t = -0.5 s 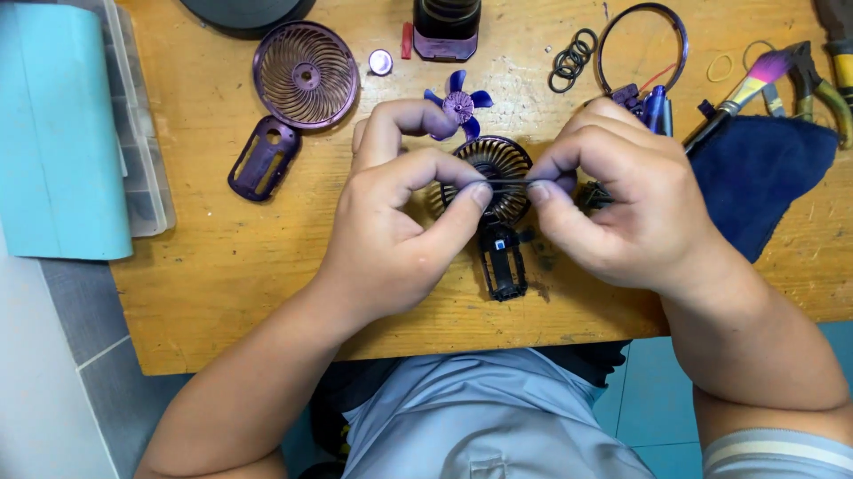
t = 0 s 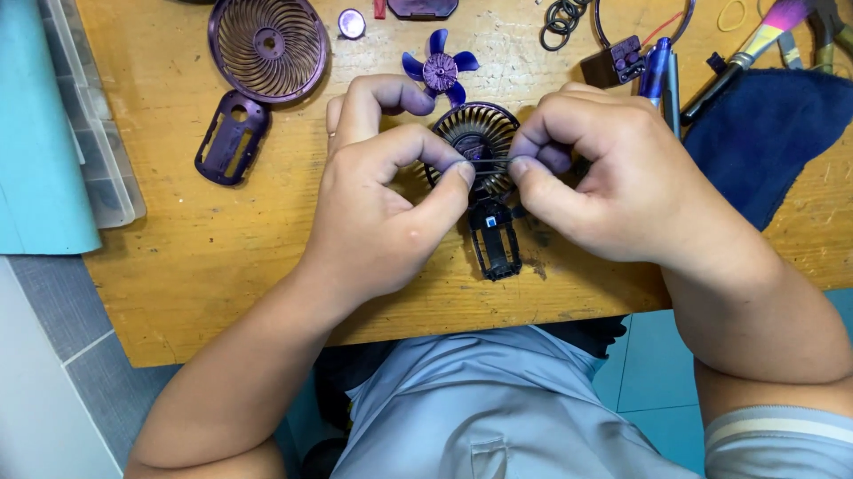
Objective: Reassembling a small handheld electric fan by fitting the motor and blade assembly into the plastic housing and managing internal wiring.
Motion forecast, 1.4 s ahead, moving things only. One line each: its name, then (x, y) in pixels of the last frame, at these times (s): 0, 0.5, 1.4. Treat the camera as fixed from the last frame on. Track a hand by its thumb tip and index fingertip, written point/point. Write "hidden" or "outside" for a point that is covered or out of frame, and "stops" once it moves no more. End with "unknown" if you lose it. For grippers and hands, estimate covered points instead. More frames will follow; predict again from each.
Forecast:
right hand: (519, 165)/(524, 168) (498, 178)/(507, 172) (496, 158)/(505, 150)

